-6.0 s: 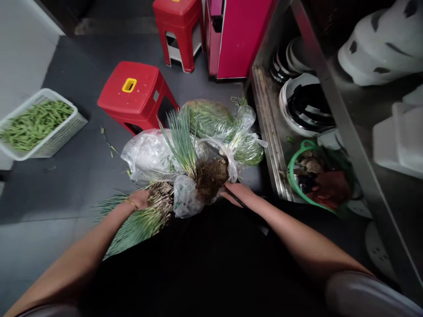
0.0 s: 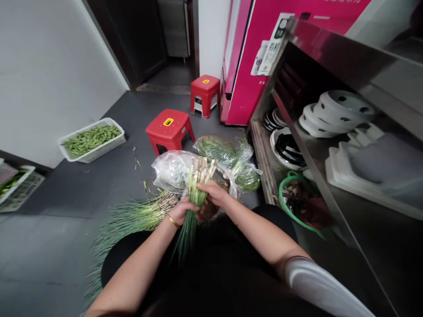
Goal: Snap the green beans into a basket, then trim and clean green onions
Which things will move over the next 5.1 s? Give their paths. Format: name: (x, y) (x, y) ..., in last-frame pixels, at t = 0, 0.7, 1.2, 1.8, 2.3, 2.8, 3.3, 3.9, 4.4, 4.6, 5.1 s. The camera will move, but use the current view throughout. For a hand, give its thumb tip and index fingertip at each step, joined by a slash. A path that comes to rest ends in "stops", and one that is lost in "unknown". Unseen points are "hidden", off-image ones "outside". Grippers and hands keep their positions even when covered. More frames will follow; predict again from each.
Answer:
bunch of green onions: (195, 198) (215, 192) (226, 194) (236, 194) (232, 204) (225, 199) (224, 192) (236, 184) (226, 194) (238, 191) (248, 190)
bunch of peeled green onions: hidden hidden hidden hidden hidden hidden hidden (194, 191) (193, 190) (176, 183) (177, 185)
left hand: (199, 210)/(205, 203) (202, 181)/(199, 182) (184, 172)/(184, 174) (198, 175)/(196, 173) (195, 176)/(189, 179) (212, 182)/(213, 183) (222, 195)/(218, 191) (209, 184)/(208, 187) (208, 180)/(204, 184) (190, 172)/(188, 174) (192, 175)/(188, 172)

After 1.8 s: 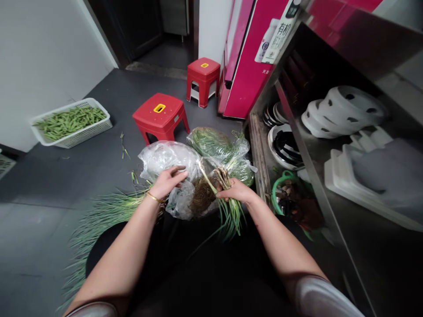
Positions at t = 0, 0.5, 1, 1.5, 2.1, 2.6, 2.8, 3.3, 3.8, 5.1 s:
bunch of green onions: (229, 195) (224, 206) (216, 200) (216, 192) (230, 185) (218, 195) (231, 193) (243, 192) (219, 191) (213, 195)
bunch of peeled green onions: hidden hidden hidden hidden (182, 190) (181, 189) (162, 180) (163, 182) (180, 186) (186, 190)
left hand: (187, 173)/(186, 170) (184, 174)/(177, 176) (203, 182)/(205, 181) (214, 196)/(209, 190) (200, 183)/(198, 186) (199, 179)/(195, 182) (179, 169)/(176, 170) (180, 172)/(177, 168) (195, 177)/(197, 177) (192, 178)/(188, 182)
right hand: (216, 197)/(219, 194) (209, 210)/(213, 205) (204, 199)/(208, 195) (206, 181)/(207, 178) (221, 173)/(222, 173) (202, 190)/(206, 191) (217, 191)/(220, 193) (228, 188)/(232, 190) (212, 179)/(208, 176) (198, 189)/(200, 188)

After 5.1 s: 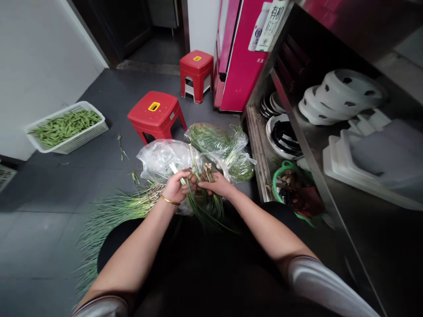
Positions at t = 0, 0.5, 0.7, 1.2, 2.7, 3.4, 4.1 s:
bunch of green onions: (213, 189) (244, 188) (232, 187) (219, 187) (215, 192) (212, 192) (253, 187)
bunch of peeled green onions: (185, 187) (143, 183) (172, 186) (177, 186) (180, 186) (183, 190) (163, 187)
left hand: (190, 174)/(186, 179) (147, 167)/(144, 168) (189, 177)/(187, 177) (187, 170)/(188, 175) (195, 172)/(192, 172) (204, 185)/(195, 187) (179, 171)/(174, 173)
right hand: (198, 184)/(200, 184) (231, 187)/(234, 187) (219, 185)/(223, 185) (207, 174)/(205, 171) (200, 186)/(201, 183) (200, 188)/(202, 188) (241, 184)/(242, 185)

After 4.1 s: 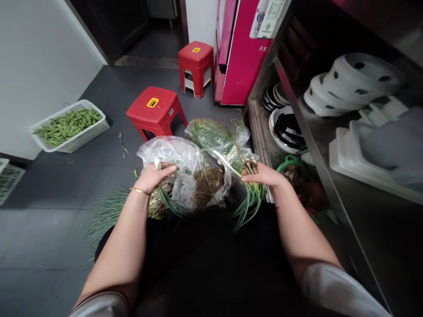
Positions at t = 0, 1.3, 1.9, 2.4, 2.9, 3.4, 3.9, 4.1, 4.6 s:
bunch of green onions: (252, 183) (211, 187) (212, 187) (211, 188) (224, 185) (262, 180) (218, 181) (208, 177) (220, 176)
bunch of peeled green onions: (160, 185) (183, 188) (181, 188) (182, 188) (173, 186) (152, 186) (177, 185) (181, 191) (168, 186)
left hand: (176, 168)/(171, 170) (201, 176)/(194, 179) (198, 176)/(196, 176) (198, 175)/(198, 173) (192, 177)/(187, 178) (170, 172)/(167, 171) (186, 173)/(186, 180) (187, 184)/(181, 192) (180, 176)/(185, 176)
right hand: (239, 180)/(241, 181) (200, 183)/(206, 185) (198, 183)/(202, 181) (196, 183)/(203, 183) (208, 182)/(212, 182) (245, 179)/(249, 180) (202, 181)/(202, 181) (192, 172)/(194, 168) (201, 169)/(205, 166)

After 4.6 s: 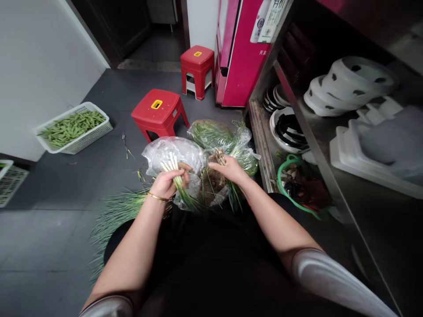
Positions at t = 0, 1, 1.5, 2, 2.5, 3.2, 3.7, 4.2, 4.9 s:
bunch of green onions: (226, 173) (218, 183) (222, 180) (243, 176) (228, 173) (209, 184) (217, 177) (221, 180) (248, 179)
bunch of peeled green onions: (178, 182) (188, 184) (180, 181) (180, 180) (180, 179) (182, 184) (191, 183) (185, 183) (167, 181)
left hand: (189, 172)/(193, 172) (203, 173)/(197, 176) (192, 170)/(186, 173) unknown
right hand: (208, 167)/(211, 164) (205, 181)/(207, 182) (211, 176)/(214, 181) (228, 171)/(231, 175) (211, 167)/(209, 168) (194, 187)/(200, 189) (209, 161)/(206, 158) (208, 168)/(205, 168) (234, 179)/(236, 180)

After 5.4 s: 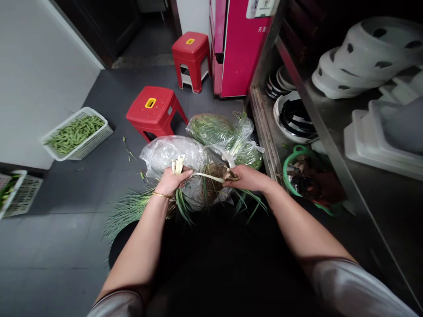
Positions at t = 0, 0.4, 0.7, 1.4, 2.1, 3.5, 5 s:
bunch of green onions: (237, 182) (243, 177) (244, 174) (204, 176) (211, 175) (232, 183) (222, 174)
bunch of peeled green onions: (178, 184) (173, 187) (171, 185) (184, 197) (196, 190) (185, 185) (175, 187)
left hand: (195, 172)/(192, 172) (190, 179)/(182, 181) (188, 174)/(185, 165) (197, 191)/(198, 190) (209, 185)/(205, 181) (200, 174)/(195, 173) (187, 170)/(187, 176)
right hand: (224, 185)/(229, 186) (232, 178)/(234, 180) (230, 173)/(231, 174) (191, 169)/(194, 170) (195, 161)/(192, 161) (219, 186)/(223, 190) (206, 157)/(202, 168)

